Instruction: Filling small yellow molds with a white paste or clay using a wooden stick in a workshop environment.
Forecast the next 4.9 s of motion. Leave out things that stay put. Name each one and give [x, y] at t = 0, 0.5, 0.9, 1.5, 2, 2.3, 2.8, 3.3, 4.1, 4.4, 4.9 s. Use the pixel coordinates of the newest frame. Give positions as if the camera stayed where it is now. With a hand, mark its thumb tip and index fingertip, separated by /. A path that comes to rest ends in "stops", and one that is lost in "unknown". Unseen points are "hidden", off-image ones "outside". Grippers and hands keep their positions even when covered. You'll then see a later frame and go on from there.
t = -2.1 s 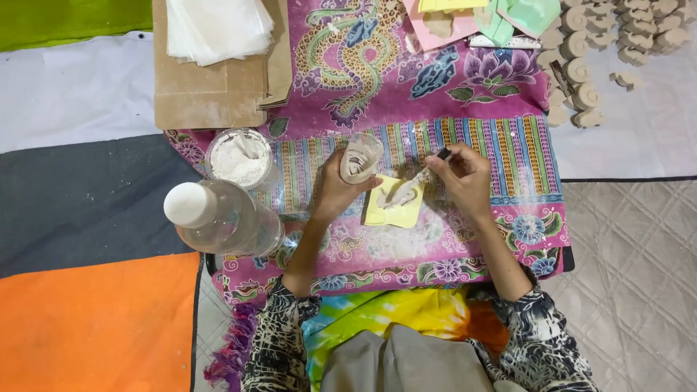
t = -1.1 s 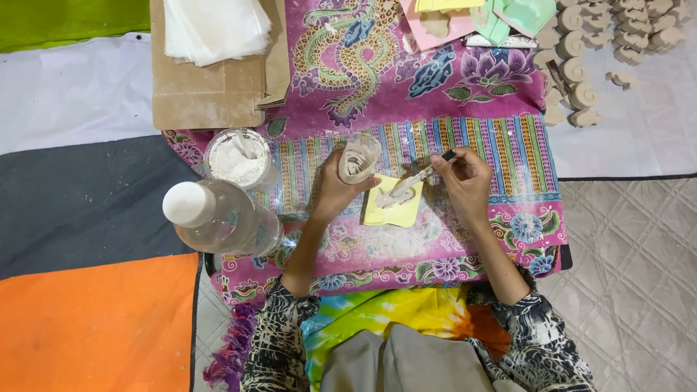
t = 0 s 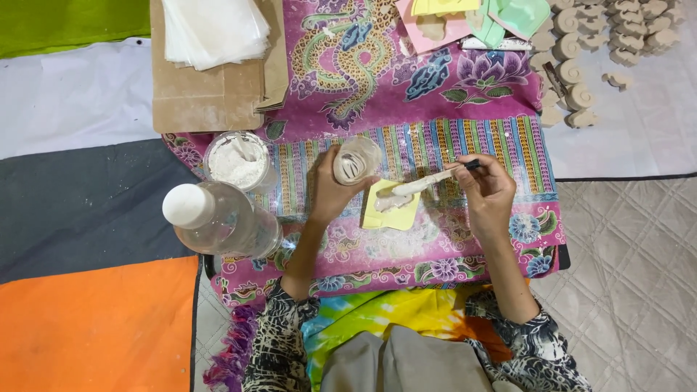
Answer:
clear plastic cup with paste: [356, 161] [359, 162] [359, 161] [360, 162] [361, 161] [361, 162] [360, 162] [363, 162] [360, 180] [363, 184] [364, 191]
paste-coated stick with black handle: [435, 177] [418, 182] [416, 178] [409, 182] [412, 180] [416, 178] [429, 176] [437, 177] [393, 182] [381, 192] [373, 213]
left hand: [375, 180]/[351, 154] [377, 183]/[355, 160] [377, 183]/[355, 161] [378, 183]/[356, 159] [378, 183]/[356, 159] [378, 184]/[355, 159] [378, 184]/[356, 159] [379, 184]/[357, 157] [381, 180]/[366, 157] stops
right hand: [458, 168]/[458, 157] [438, 175]/[437, 166] [442, 163]/[437, 159] [431, 164]/[423, 156] [433, 163]/[426, 152] [437, 160]/[430, 151] [454, 161]/[447, 151] [470, 160]/[465, 156] [412, 192]/[416, 184] [393, 200]/[388, 196] [388, 224]/[384, 225]

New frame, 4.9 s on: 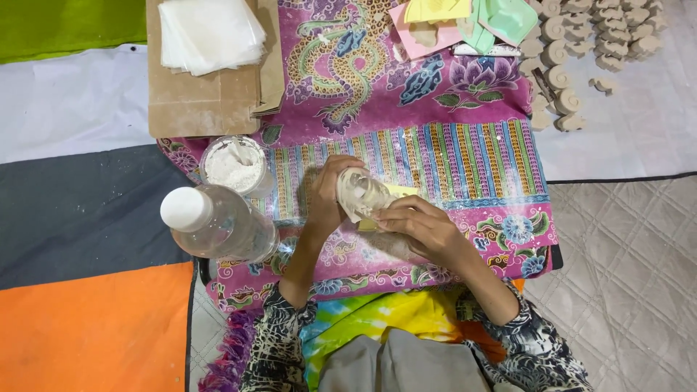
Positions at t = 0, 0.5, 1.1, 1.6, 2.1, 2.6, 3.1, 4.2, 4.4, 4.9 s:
clear plastic cup with paste: [360, 194] [365, 203] [377, 193] [377, 193] [374, 196] [375, 193] [372, 191] [372, 187] [372, 187] [361, 184]
paste-coated stick with black handle: [370, 215] [378, 212] [384, 215] [397, 201] [393, 218] [391, 197] [394, 185] [403, 169] [403, 168] [378, 201]
left hand: [370, 179]/[362, 163] [372, 183]/[367, 169] [384, 179]/[380, 156] [380, 181]/[378, 159] [377, 186]/[371, 162] [378, 179]/[372, 159] [368, 177]/[365, 158] [359, 170]/[361, 158] [357, 170]/[362, 158] [369, 173]/[356, 149]
right hand: [385, 225]/[381, 227] [396, 219]/[389, 220] [403, 229]/[399, 228] [407, 207]/[404, 207] [404, 223]/[399, 220] [402, 202]/[392, 203] [406, 184]/[399, 180] [413, 165]/[410, 163] [413, 164]/[409, 162] [394, 207]/[388, 207]

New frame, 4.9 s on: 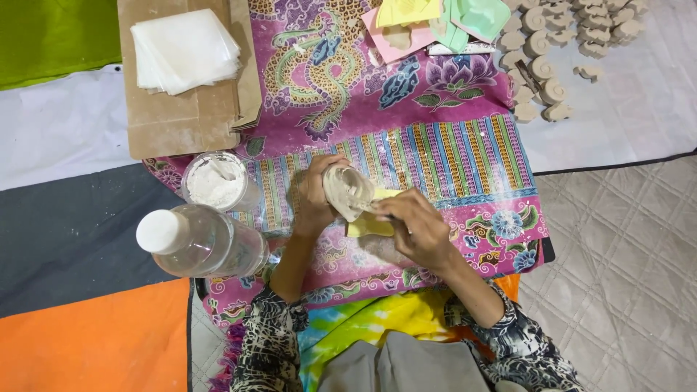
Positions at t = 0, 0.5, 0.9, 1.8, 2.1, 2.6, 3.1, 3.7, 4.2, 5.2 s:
paste-coated stick with black handle: [368, 206] [380, 197] [384, 189] [368, 191] [356, 201] [366, 200] [359, 214] [358, 206] [361, 200] [366, 193]
left hand: [356, 179]/[341, 156] [359, 179]/[345, 160] [357, 182]/[343, 164] [359, 181]/[344, 157] [364, 186]/[354, 165] [365, 192]/[354, 166] [358, 183]/[349, 166] [361, 184]/[356, 167] [369, 195]/[355, 160] [366, 189]/[352, 159]
right hand: [385, 211]/[378, 211] [391, 204]/[388, 204] [396, 184]/[390, 179] [383, 194]/[378, 187] [371, 206]/[364, 203] [388, 211]/[379, 210] [381, 241]/[376, 239] [381, 228]/[373, 223] [382, 218]/[375, 217] [385, 207]/[380, 206]

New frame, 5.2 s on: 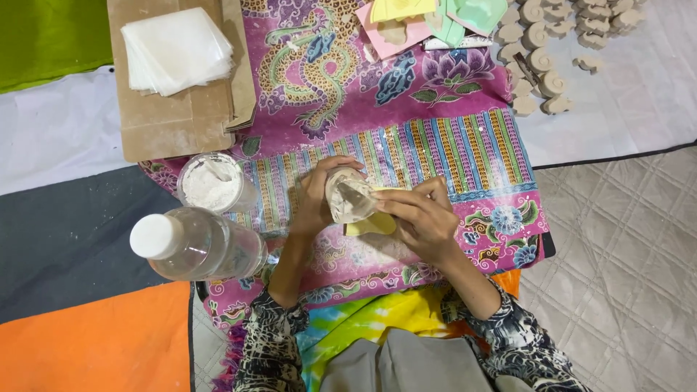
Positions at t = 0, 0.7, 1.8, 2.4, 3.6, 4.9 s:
clear plastic cup with paste: [351, 195] [352, 199] [354, 198] [358, 197] [364, 203] [363, 201]
paste-coated stick with black handle: [364, 193] [363, 203] [370, 205] [376, 202] [379, 215] [378, 211]
right hand: [382, 207]/[377, 206] [381, 211]/[373, 215] [382, 213]/[376, 216] [393, 208]/[386, 213] [394, 222]/[387, 227] [379, 218]/[380, 219]

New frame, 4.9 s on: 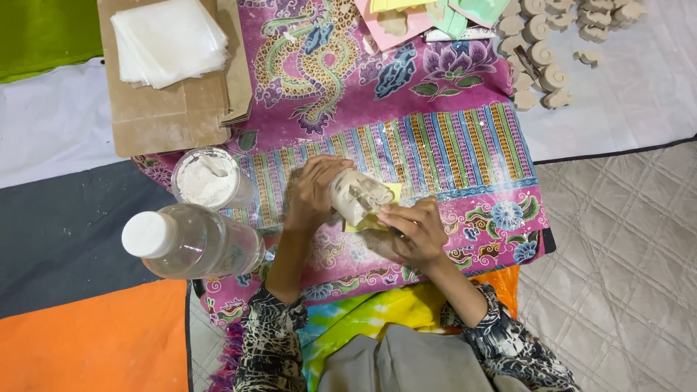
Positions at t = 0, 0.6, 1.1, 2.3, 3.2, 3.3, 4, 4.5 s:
clear plastic cup with paste: [360, 197] [353, 191] [351, 193] [344, 196] [342, 197] [341, 197] stops
paste-coated stick with black handle: [376, 208] [377, 197] [382, 200] [374, 201] [359, 206] [361, 205] [370, 192] [368, 194]
left hand: [356, 178]/[347, 162] [357, 183]/[338, 157] [354, 180]/[333, 156] [347, 193]/[326, 163] [347, 183]/[344, 165] [345, 184]/[342, 166] [342, 189]/[333, 169] [343, 171]/[308, 163]
right hand: [377, 214]/[378, 216] [392, 198]/[383, 204] [397, 199]/[389, 198] [384, 200]/[378, 201] [369, 208]/[358, 211] [369, 204]/[361, 208] [377, 190]/[373, 189] [378, 190]/[372, 192]

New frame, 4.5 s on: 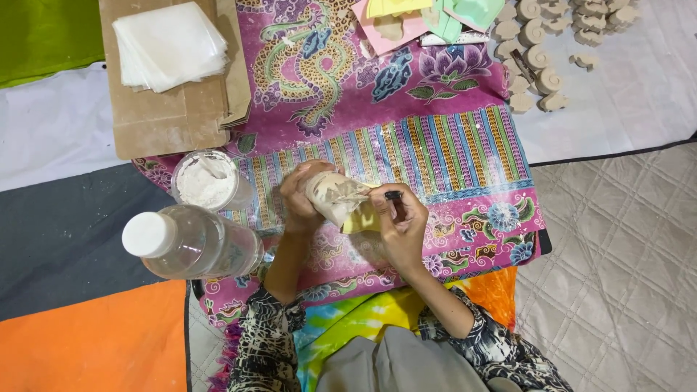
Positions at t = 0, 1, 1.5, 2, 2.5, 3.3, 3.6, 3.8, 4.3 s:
clear plastic cup with paste: [335, 197] [342, 204] [345, 206] [348, 204] [346, 200] [354, 201] stops
paste-coated stick with black handle: [367, 196] [340, 217] [349, 218] [381, 209] [372, 216] [358, 207] [365, 209] [367, 213] [384, 209]
left hand: [342, 173]/[307, 166] [330, 171]/[350, 170] [350, 185]/[327, 163] [354, 189]/[352, 174] [353, 181]/[341, 165] [365, 201]/[358, 171] [364, 189]/[359, 170] [364, 189]/[359, 171] [362, 180]/[361, 168]
right hand: [377, 192]/[371, 194] [351, 229]/[345, 231] [367, 220]/[352, 228] [394, 208]/[384, 210] [377, 216]/[373, 216] [368, 209]/[359, 211] [378, 212]/[367, 212] [377, 213]/[367, 216] [394, 204]/[387, 207]

